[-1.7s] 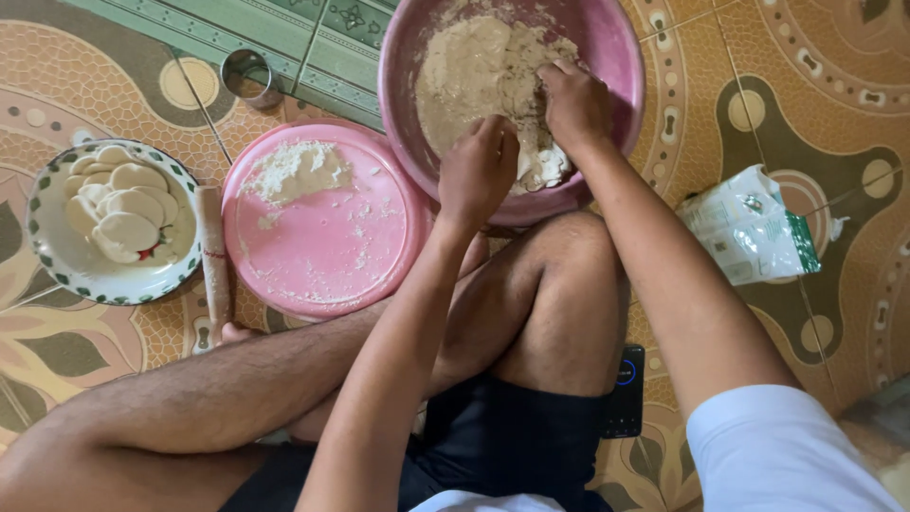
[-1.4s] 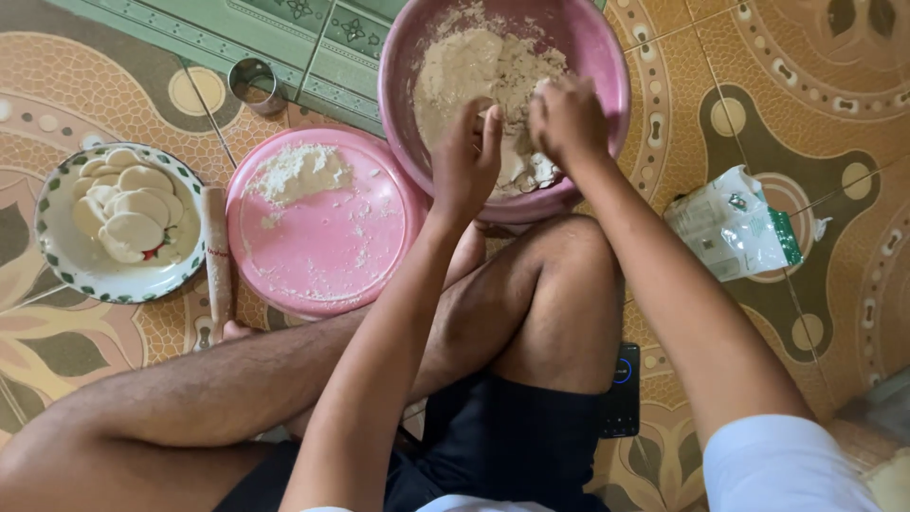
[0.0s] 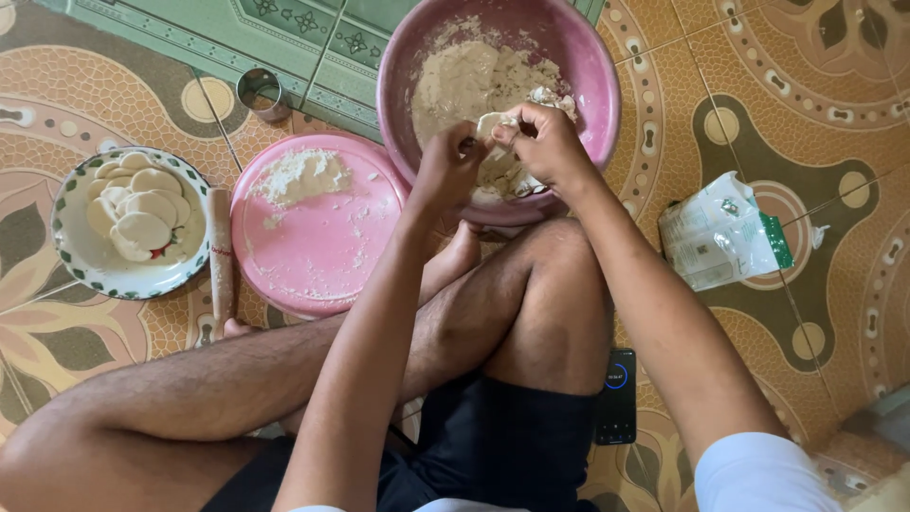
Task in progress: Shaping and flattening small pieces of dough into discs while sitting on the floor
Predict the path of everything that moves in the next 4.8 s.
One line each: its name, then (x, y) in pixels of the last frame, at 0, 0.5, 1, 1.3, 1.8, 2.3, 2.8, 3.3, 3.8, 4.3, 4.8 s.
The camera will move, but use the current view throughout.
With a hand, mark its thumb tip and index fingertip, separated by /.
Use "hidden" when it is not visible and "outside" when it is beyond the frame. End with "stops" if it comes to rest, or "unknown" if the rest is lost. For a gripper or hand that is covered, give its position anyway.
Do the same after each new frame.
small piece of white dough: (493, 125) (463, 106) (438, 89) (436, 84) (423, 87) (418, 86) (411, 90) (420, 93) (425, 95) stops
left hand: (493, 143)/(482, 153) (459, 116)/(463, 116) (441, 94)/(443, 98) (438, 94)/(439, 95) (434, 96)/(432, 91) (431, 93)/(429, 91) (428, 96)/(423, 94) (433, 98)/(428, 94) (437, 102)/(434, 101) (441, 101)/(439, 95) (445, 99)/(439, 94)
right hand: (490, 128)/(498, 129) (506, 75)/(501, 85) (459, 146)/(455, 140) (463, 158)/(456, 147) (454, 147)/(425, 133) (444, 152)/(444, 151) (451, 171)/(462, 178) (450, 178)/(465, 182) (470, 195)/(476, 193) (466, 161)/(467, 165) (467, 182)/(481, 190)

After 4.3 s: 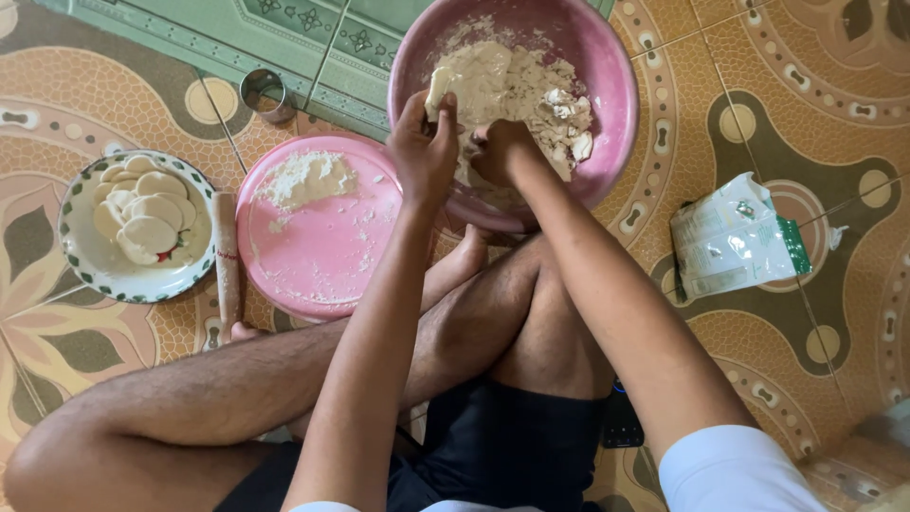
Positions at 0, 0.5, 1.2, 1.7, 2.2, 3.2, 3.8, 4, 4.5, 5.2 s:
small piece of white dough: (439, 91) (443, 89) (448, 94) (452, 93) (470, 102) (478, 110) (479, 112) (480, 111) (486, 115) (491, 107)
left hand: (452, 99)/(450, 93) (457, 97)/(450, 92) (458, 103)/(451, 90) (464, 100)/(460, 95) (471, 115)/(482, 114) (489, 117)/(488, 122) (488, 116)/(482, 128) (480, 116)/(478, 120) (506, 136)/(493, 135) (490, 122)/(484, 122)
right hand: (475, 159)/(476, 163) (477, 180)/(491, 188) (482, 136)/(481, 145) (517, 89)/(509, 95) (516, 84)/(516, 80) (494, 126)/(494, 107) (496, 128)/(496, 120) (489, 119)/(496, 113) (501, 92)/(499, 111) (494, 90)/(501, 105)

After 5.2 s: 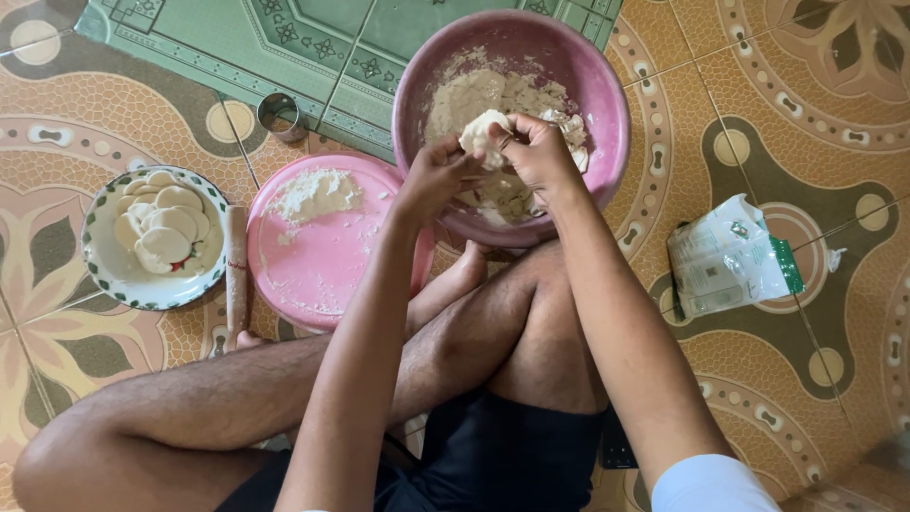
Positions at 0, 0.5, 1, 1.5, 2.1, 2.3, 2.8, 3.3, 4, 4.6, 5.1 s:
small piece of white dough: (485, 135) (480, 152) (483, 155) (516, 151) (523, 108) (534, 120) (525, 128) (516, 136) (443, 213) (376, 282) (379, 283)
left hand: (484, 149)/(479, 149) (468, 153)/(465, 152) (473, 152)/(473, 155) (504, 149)/(480, 110) (469, 148)/(442, 118) (473, 150)/(447, 118) (476, 152)/(452, 122) (460, 154)/(444, 124) (471, 166)/(464, 130) (341, 265)/(330, 232) (305, 290)/(300, 277)
right hand: (487, 121)/(493, 135) (479, 140)/(487, 124) (506, 103)/(491, 112) (558, 93)/(522, 136) (539, 86)/(513, 87) (544, 88)/(530, 83) (557, 71)/(538, 132) (533, 85)/(499, 109) (520, 105)/(505, 172) (388, 235)/(364, 256) (380, 232)/(369, 264)

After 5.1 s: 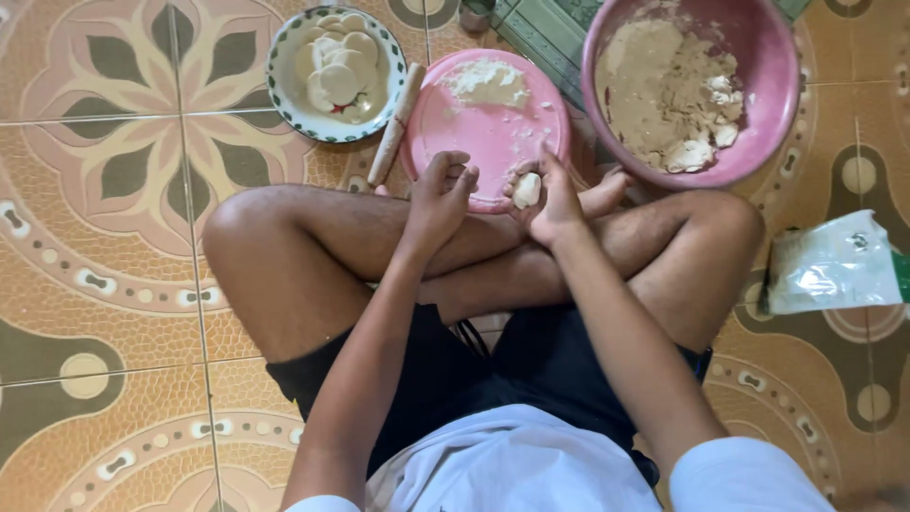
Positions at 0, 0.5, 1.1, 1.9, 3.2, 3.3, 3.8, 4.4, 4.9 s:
small piece of white dough: (526, 189) (507, 193) (510, 215) (511, 200) (531, 203) (527, 213) (510, 186) (510, 193) (482, 174)
left hand: (473, 170)/(468, 160) (484, 187)/(474, 166) (479, 195)/(481, 187) (468, 189)/(473, 182) (469, 191)/(473, 186) (470, 191)/(474, 186) (468, 189)/(470, 185) (452, 188)/(456, 181) (452, 185)/(457, 178)
right hand: (544, 142)/(523, 170) (547, 142)/(511, 175) (534, 153)/(521, 206) (516, 166)/(513, 196) (570, 147)/(538, 197) (564, 149)/(538, 200) (524, 162)/(502, 172) (531, 157)/(509, 167) (475, 186)/(480, 167)

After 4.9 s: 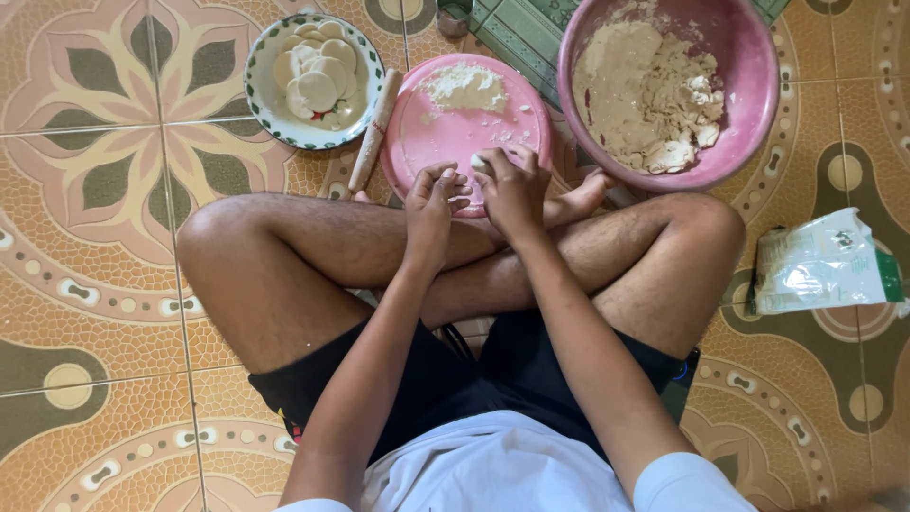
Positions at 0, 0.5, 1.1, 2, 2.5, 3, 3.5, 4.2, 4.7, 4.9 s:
small piece of white dough: (479, 164) (525, 165) (506, 159) (508, 171) (509, 178) (529, 191) (516, 178) (508, 181) (520, 188) (527, 192)
right hand: (471, 175)/(478, 155) (537, 148)/(523, 151) (505, 166)/(504, 152) (535, 143)/(525, 193) (525, 140)/(494, 161) (542, 146)/(531, 186) (525, 151)/(520, 144) (554, 140)/(522, 152) (567, 138)/(534, 186) (559, 136)/(521, 180)

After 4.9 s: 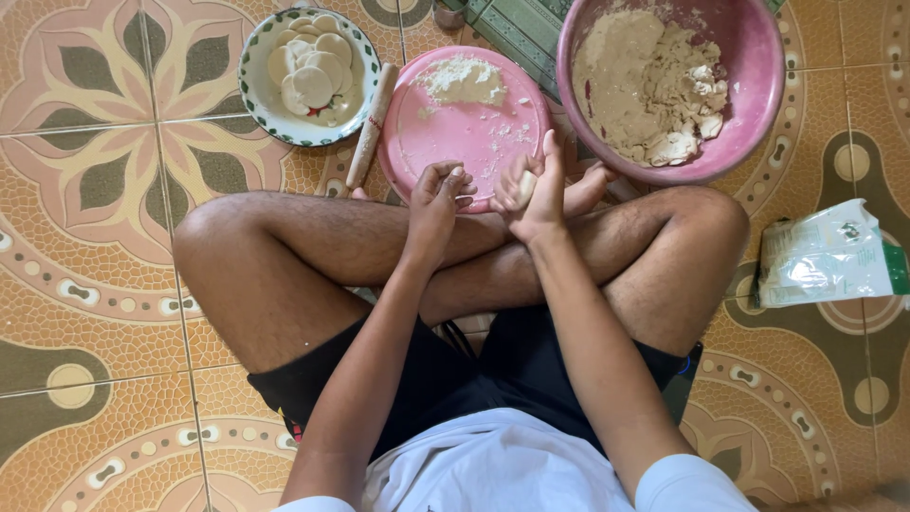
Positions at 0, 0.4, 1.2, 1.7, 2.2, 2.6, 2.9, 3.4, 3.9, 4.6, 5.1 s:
small piece of white dough: (525, 186) (512, 183) (502, 158) (508, 163) (515, 169) (508, 165) (504, 163) (524, 162) (492, 160) (520, 182) (498, 167)
left hand: (457, 168)/(459, 163) (458, 166)/(457, 160) (458, 170)/(460, 164) (459, 167)/(461, 163) (461, 169)/(462, 163) (459, 167)/(460, 161) (456, 165)/(459, 158) (447, 145)/(444, 137) (451, 148)/(440, 141) (465, 161)/(466, 154) (447, 159)/(450, 158)
right hand: (557, 129)/(519, 175) (530, 138)/(502, 152) (522, 147)/(517, 142) (561, 129)/(534, 183) (536, 130)/(494, 145) (566, 128)/(534, 178) (520, 125)/(499, 139) (513, 125)/(517, 136) (502, 126)/(488, 135) (533, 113)/(515, 165) (500, 120)/(484, 136)

